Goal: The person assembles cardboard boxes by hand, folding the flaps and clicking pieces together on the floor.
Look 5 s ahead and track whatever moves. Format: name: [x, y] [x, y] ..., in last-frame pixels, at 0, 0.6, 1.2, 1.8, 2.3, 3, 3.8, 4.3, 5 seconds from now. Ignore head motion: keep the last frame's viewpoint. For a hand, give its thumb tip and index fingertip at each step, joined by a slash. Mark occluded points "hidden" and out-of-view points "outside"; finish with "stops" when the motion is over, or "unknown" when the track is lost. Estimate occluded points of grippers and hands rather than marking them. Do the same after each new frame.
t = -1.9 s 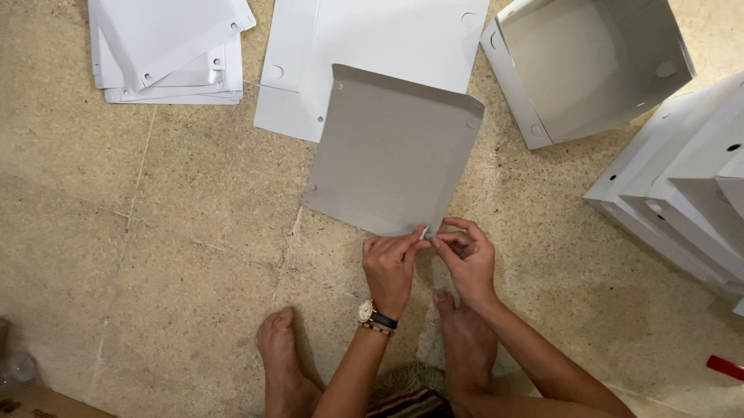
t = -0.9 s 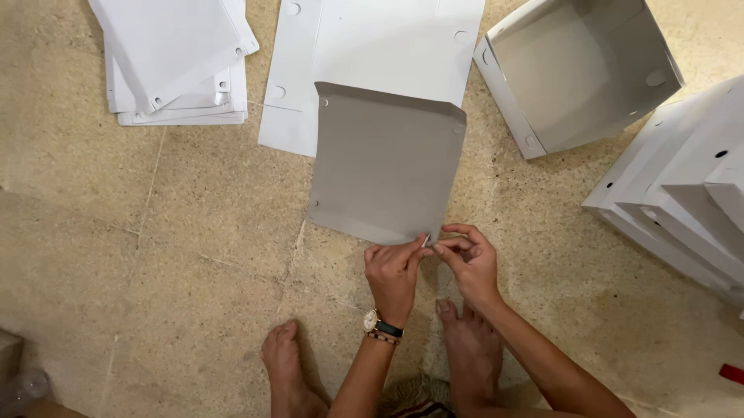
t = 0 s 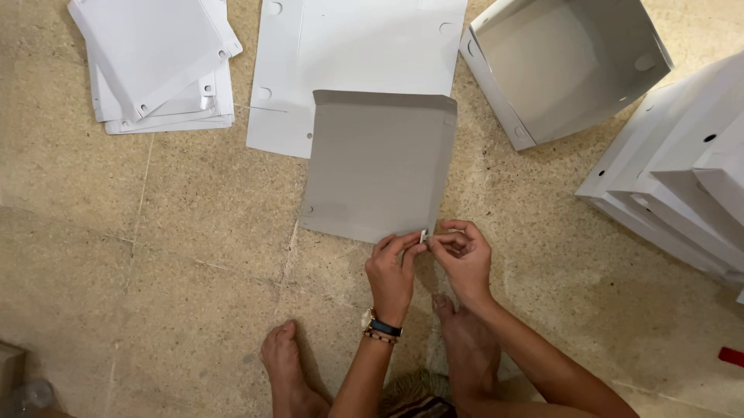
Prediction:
gray cardboard box lid: [378, 166] [374, 168] [370, 193] [369, 189] [381, 183] [383, 179] [384, 178] [396, 165] [436, 165]
left hand: [422, 242]/[421, 233] [417, 249]/[417, 240] [400, 279]/[399, 272] [389, 281]/[388, 273] [383, 277]/[384, 273] [376, 269]/[379, 265] [366, 270]/[370, 267] [393, 260]/[390, 256] [408, 272]/[396, 270]
right hand: [430, 241]/[444, 226] [421, 268]/[429, 231] [458, 200]/[467, 188] [447, 200]/[456, 188] [457, 214]/[467, 203] [460, 219]/[472, 207] [391, 263]/[391, 263] [417, 259]/[415, 253] [437, 275]/[436, 265]

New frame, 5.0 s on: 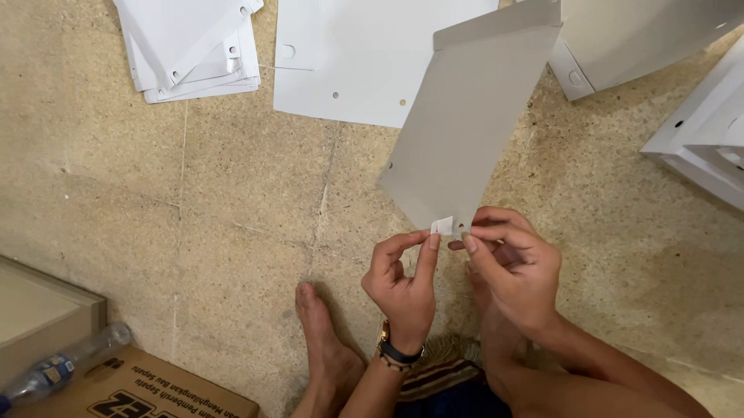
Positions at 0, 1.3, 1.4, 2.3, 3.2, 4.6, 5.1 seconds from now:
gray cardboard box lid: [468, 120] [392, 143] [395, 144] [358, 241] [425, 321] [438, 306] [442, 199]
left hand: [434, 238]/[421, 236] [461, 241]/[455, 220] [456, 240]/[444, 209] [469, 264]/[484, 211] [482, 250]/[486, 239] [452, 228]/[458, 220] [350, 174]/[348, 165]
right hand: [467, 241]/[465, 231] [470, 239]/[458, 219] [472, 231]/[466, 214] [491, 222]/[491, 202] [506, 259]/[500, 242] [470, 244]/[472, 214] [502, 146]/[535, 113]

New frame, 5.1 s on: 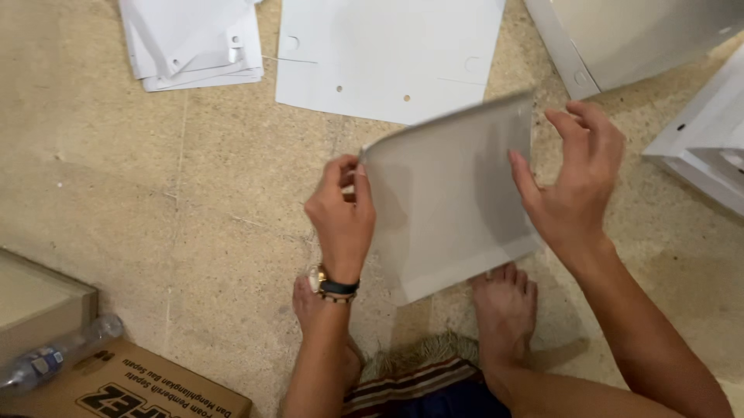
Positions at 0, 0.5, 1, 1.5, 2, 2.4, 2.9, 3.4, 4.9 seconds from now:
gray cardboard box lid: [451, 197] [478, 234] [489, 256] [490, 271] [493, 280] [487, 278] [484, 276] [491, 213] [507, 214]
left hand: [360, 169]/[357, 161] [402, 193]/[401, 184] [416, 203]/[415, 197] [420, 207]/[421, 201] [424, 215]/[423, 209] [421, 217]/[421, 210] [414, 205]/[423, 193] [410, 238]/[426, 214] [403, 236]/[403, 244]
right hand: [514, 146]/[549, 113] [428, 172]/[422, 171] [429, 190]/[427, 190] [433, 200]/[434, 192] [439, 206]/[436, 198] [433, 213]/[434, 211] [432, 212]/[429, 212] [422, 240]/[417, 245] [419, 251]/[418, 249]

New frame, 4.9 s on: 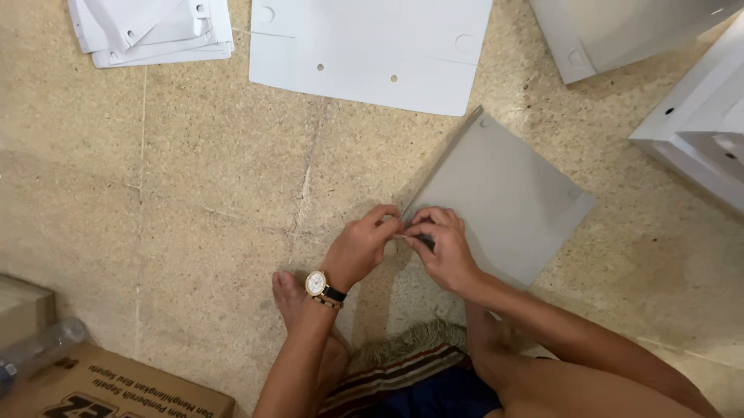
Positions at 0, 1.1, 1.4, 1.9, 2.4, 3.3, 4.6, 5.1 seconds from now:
gray cardboard box lid: [498, 200] [385, 104] [372, 119] [391, 111] [375, 164] [386, 179] [378, 210] [372, 200]
left hand: [390, 225]/[391, 233] [334, 198]/[324, 194] [396, 188]/[395, 183] [385, 216]/[397, 180] [445, 210]/[441, 184] [462, 155]/[490, 141] [468, 156]/[450, 154] [448, 165]/[447, 154]
right hand: [407, 240]/[406, 238] [456, 166]/[462, 151] [437, 215]/[457, 186] [435, 230]/[436, 212] [453, 206]/[458, 189] [475, 165]/[473, 161] [461, 172]/[457, 166] [457, 170]/[452, 164]

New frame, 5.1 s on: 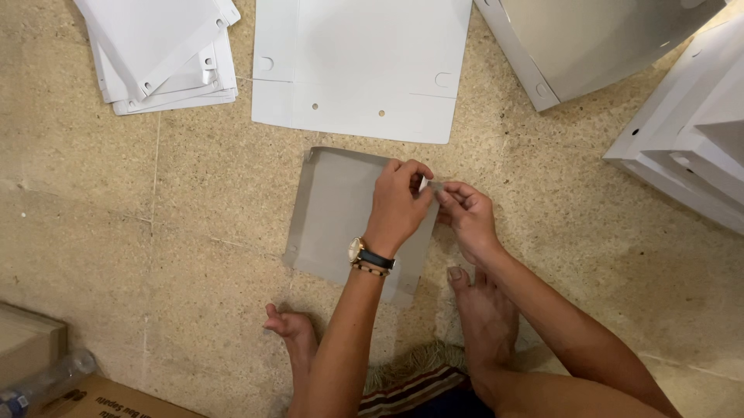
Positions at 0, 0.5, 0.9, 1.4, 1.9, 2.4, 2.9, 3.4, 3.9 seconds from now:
gray cardboard box lid: [362, 224] [366, 224] [363, 224] [360, 223] [359, 222] [370, 179] [371, 180] [367, 181] [354, 188]
left hand: [429, 189]/[428, 179] [430, 193]/[430, 179] [425, 200]/[426, 183] [428, 201]/[425, 184] [422, 201]/[430, 181] [412, 218]/[403, 196] [459, 231]/[444, 222] [443, 218]/[441, 223] [429, 215]/[425, 209]
right hand: [441, 193]/[436, 188] [443, 195]/[441, 194] [437, 199]/[436, 193] [433, 200]/[433, 192] [424, 210]/[429, 186] [463, 176]/[471, 153] [451, 202]/[452, 198] [451, 200]/[449, 201] [443, 209]/[442, 206]

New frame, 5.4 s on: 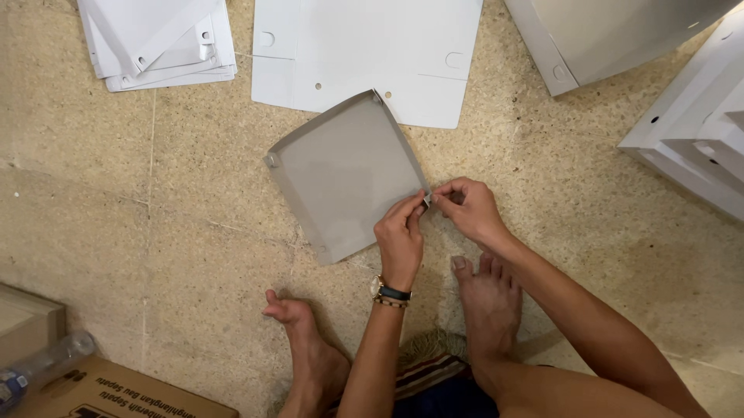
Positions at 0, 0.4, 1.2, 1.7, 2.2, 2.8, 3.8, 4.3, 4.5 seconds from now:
gray cardboard box lid: [346, 175] [345, 178] [363, 190] [376, 178] [361, 194] [360, 217] [364, 213] [367, 209] [367, 208]
left hand: [420, 206]/[425, 193] [423, 207]/[427, 194] [384, 203]/[383, 178] [439, 245]/[432, 235] [443, 234]/[438, 222] [430, 211]/[435, 206] [439, 213]/[439, 210] [436, 220]/[449, 198] [430, 216]/[444, 185]
right hand: [434, 196]/[433, 193] [433, 201]/[431, 195] [433, 152]/[429, 141] [454, 236]/[458, 230] [452, 242]/[442, 223] [443, 219]/[442, 217] [446, 214]/[446, 211] [448, 219]/[446, 200] [439, 226]/[444, 188]

